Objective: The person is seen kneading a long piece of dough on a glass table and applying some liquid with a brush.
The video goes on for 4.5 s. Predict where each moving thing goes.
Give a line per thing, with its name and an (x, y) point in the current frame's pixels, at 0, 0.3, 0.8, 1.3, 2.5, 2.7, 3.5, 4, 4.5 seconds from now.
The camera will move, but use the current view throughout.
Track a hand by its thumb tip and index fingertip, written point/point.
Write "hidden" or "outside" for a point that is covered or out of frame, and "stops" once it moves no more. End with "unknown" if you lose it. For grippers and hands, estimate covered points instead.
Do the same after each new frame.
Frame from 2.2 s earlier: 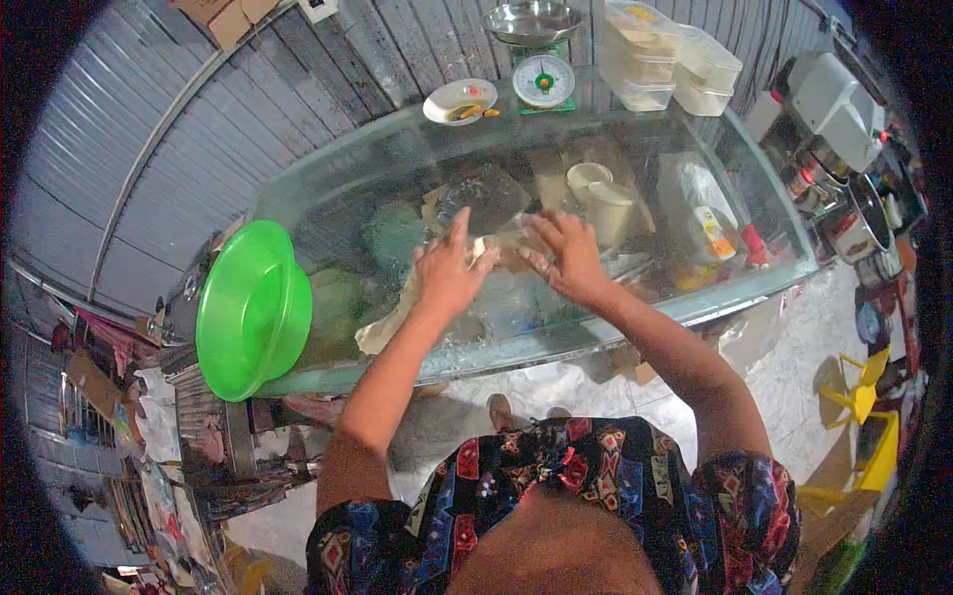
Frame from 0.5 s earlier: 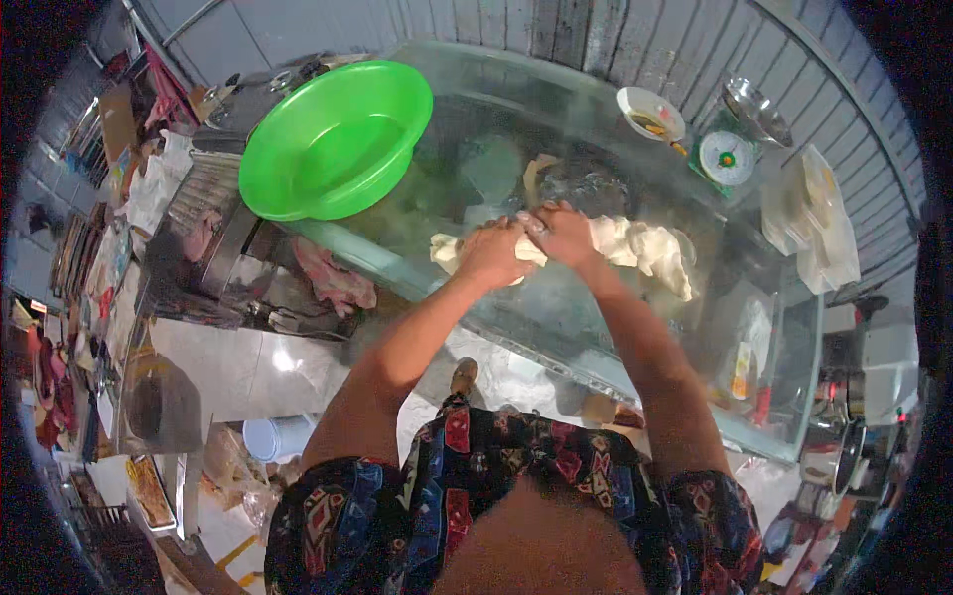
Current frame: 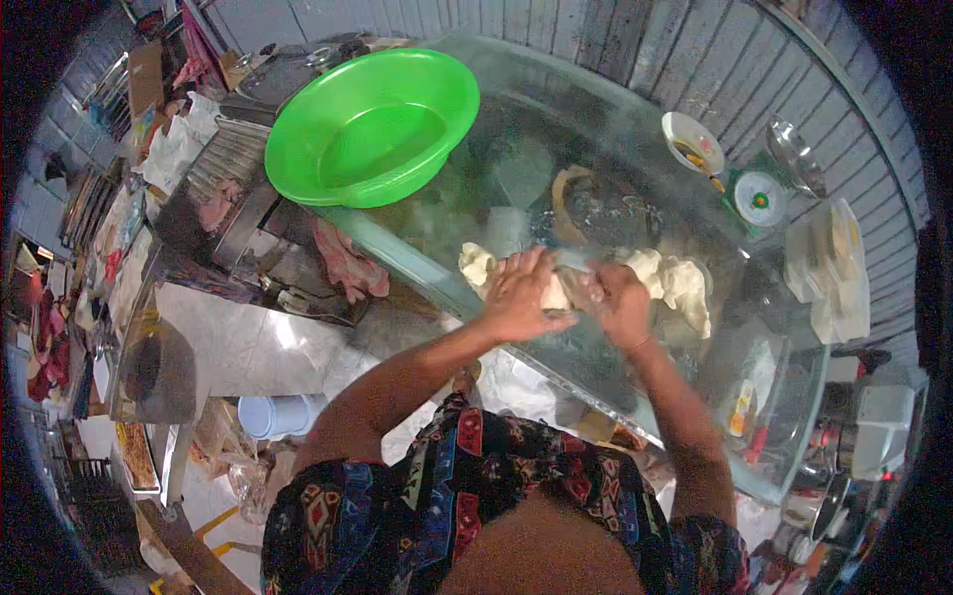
long roll of pale dough: (588, 283) (589, 277) (586, 267) (598, 263) (630, 261) (602, 267) (588, 256) (604, 262) (598, 262)
left hand: (565, 312)/(554, 256) (566, 309)/(556, 274) (571, 272)/(542, 256) (507, 298)/(503, 239) (450, 252)/(438, 233) (469, 241)/(447, 228) (482, 325)/(469, 263) (510, 284)/(499, 257) (512, 291)/(501, 272)
right hand: (583, 289)/(590, 269) (555, 288)/(570, 259) (549, 229)/(570, 238) (519, 247)/(539, 229) (687, 383)/(651, 376) (643, 352)/(617, 352) (488, 277)/(496, 257) (513, 254)/(526, 236) (508, 266)/(531, 266)

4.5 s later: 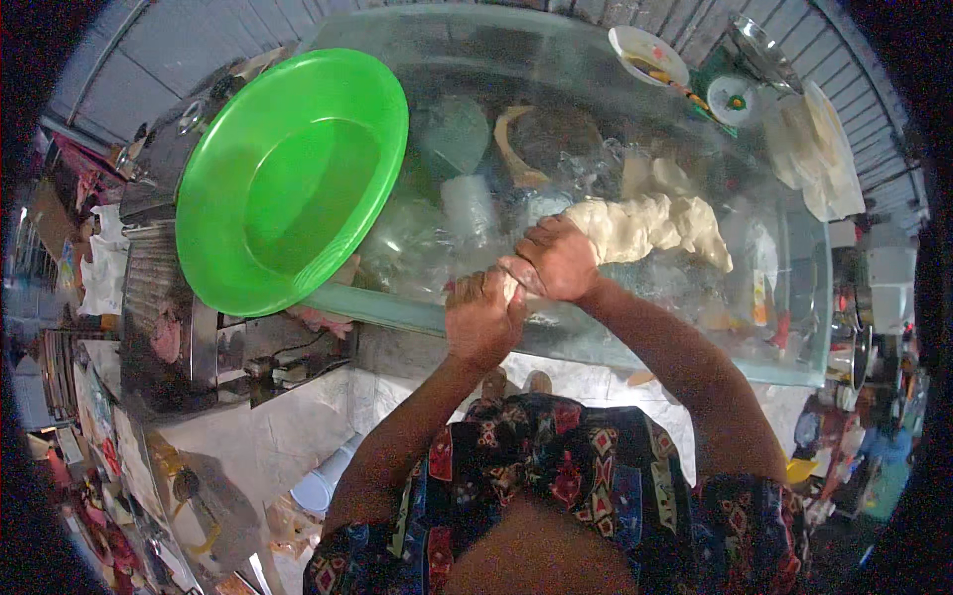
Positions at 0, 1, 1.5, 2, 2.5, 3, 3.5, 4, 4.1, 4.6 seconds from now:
long roll of pale dough: (603, 231) (608, 225) (593, 233) (593, 234) (588, 228) (598, 244) (596, 232) (607, 259) (597, 253) (597, 281)
left hand: (521, 295)/(501, 279) (511, 324)/(472, 267) (538, 340)/(494, 304) (523, 319)/(491, 296) (490, 268)/(486, 221) (556, 268)/(531, 207) (561, 263)/(558, 229) (597, 273)/(558, 214) (587, 277)/(566, 214) (585, 306)/(571, 263)
right hand: (507, 270)/(530, 258) (506, 264)/(520, 244) (507, 323)/(510, 295) (485, 288)/(505, 273) (493, 223)/(504, 211) (559, 205)/(540, 180) (553, 206)/(557, 192) (610, 273)/(605, 252) (606, 227)/(600, 208) (585, 285)/(591, 253)

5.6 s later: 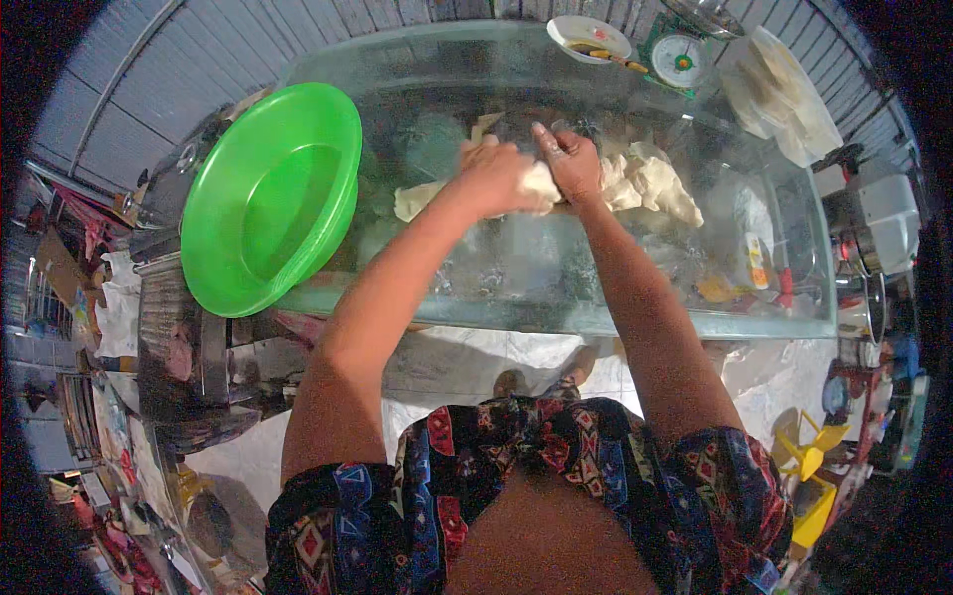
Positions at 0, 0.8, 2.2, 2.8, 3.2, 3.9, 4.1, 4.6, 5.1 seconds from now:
long roll of pale dough: (545, 184) (543, 204) (550, 194) (535, 241) (556, 225) (562, 207) (549, 203) (546, 207) (544, 212)
left hand: (543, 214)/(521, 169) (503, 238)/(492, 185) (446, 206)/(421, 185) (463, 335)/(453, 285) (448, 278)/(434, 239) (422, 225)/(412, 212) (412, 196)/(403, 185) (408, 196)/(394, 185) (514, 247)/(480, 203)
right hand: (536, 131)/(550, 152) (504, 230)/(517, 192) (472, 167)/(487, 153) (516, 298)/(506, 272) (464, 295)/(460, 258) (431, 228)/(451, 222) (429, 195)/(444, 191) (446, 244)/(440, 210) (496, 198)/(503, 168)

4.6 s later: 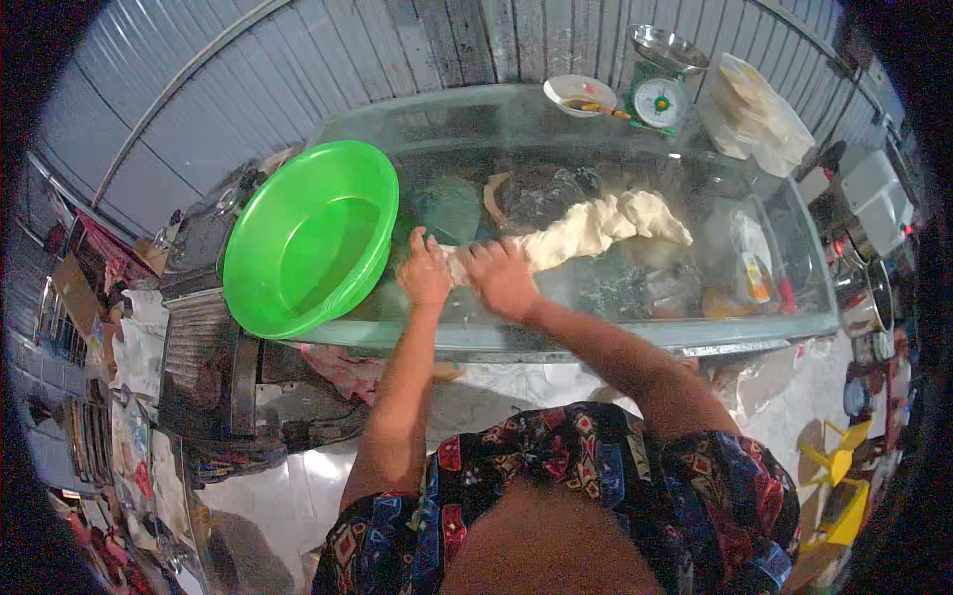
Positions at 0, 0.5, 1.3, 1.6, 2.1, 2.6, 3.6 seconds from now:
long roll of pale dough: (554, 244) (553, 246) (565, 226) (566, 224) (560, 245) (548, 252) (559, 238)
left hand: (435, 241)/(423, 231) (530, 278)/(498, 244) (501, 236)/(484, 221) (491, 224)/(480, 213) (457, 222)/(456, 204) (440, 268)/(437, 253) (430, 235)/(421, 237)
right hand: (471, 281)/(463, 252) (512, 236)/(515, 212) (496, 215)/(516, 226) (500, 210)/(513, 197) (524, 294)/(531, 253) (461, 276)/(464, 254) (454, 276)/(462, 236)

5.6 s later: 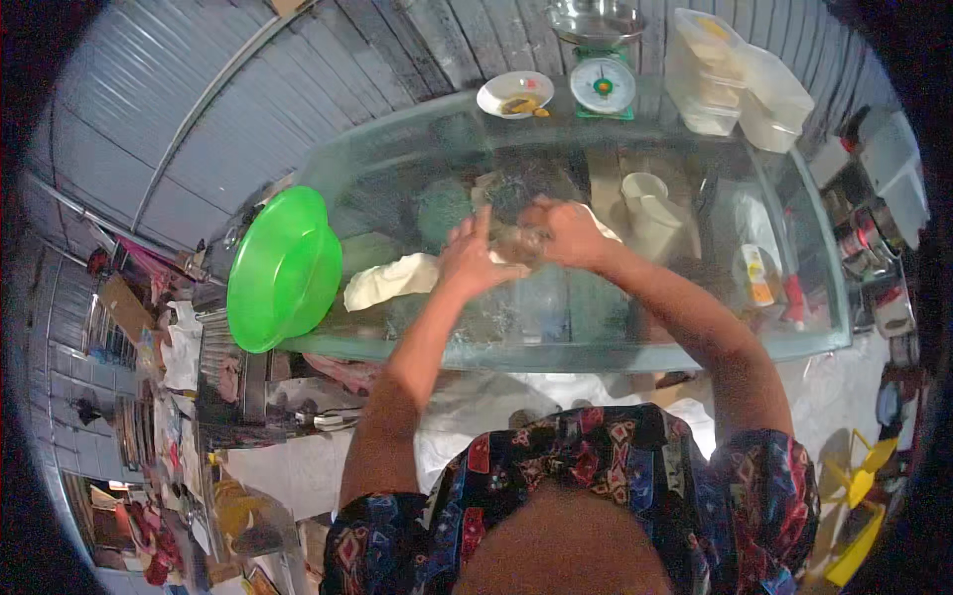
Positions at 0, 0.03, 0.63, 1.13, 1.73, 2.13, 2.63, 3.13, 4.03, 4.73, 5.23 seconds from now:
left hand: (521, 281)/(485, 220) (520, 272)/(482, 211) (532, 276)/(510, 247) (533, 250)/(502, 236) (547, 263)/(509, 204) (575, 278)/(542, 231) (570, 285)/(555, 239) (575, 234)/(550, 219) (570, 293)/(546, 223) (534, 246)/(514, 241) (474, 245)/(464, 231)
right hand: (519, 256)/(517, 226) (508, 241)/(508, 214) (508, 250)/(527, 239) (501, 210)/(518, 213) (548, 237)/(543, 210) (546, 221)/(560, 228) (563, 258)/(573, 240) (552, 199)/(570, 213) (590, 253)/(595, 223) (546, 227)/(571, 232) (557, 217)/(564, 200)

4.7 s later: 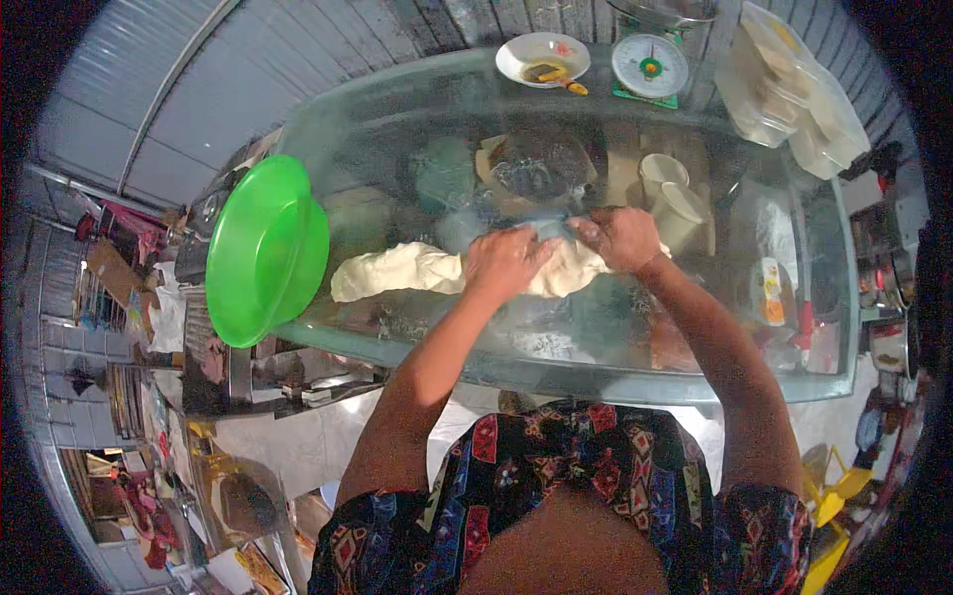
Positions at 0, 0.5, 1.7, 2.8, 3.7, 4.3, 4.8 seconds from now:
long roll of pale dough: (499, 268) (496, 263) (509, 265) (482, 252) (476, 253) (467, 273) (459, 264)
left hand: (556, 246)/(531, 234) (487, 243)/(476, 223) (484, 308)/(484, 260) (485, 249)/(473, 214) (427, 278)/(413, 243) (380, 283)/(376, 267) (366, 272)/(363, 278)
right hand: (573, 226)/(599, 233) (587, 214)/(595, 192) (608, 209)/(615, 181) (482, 228)/(508, 227) (418, 261)/(416, 234) (374, 307)/(395, 274) (377, 271)/(401, 259)

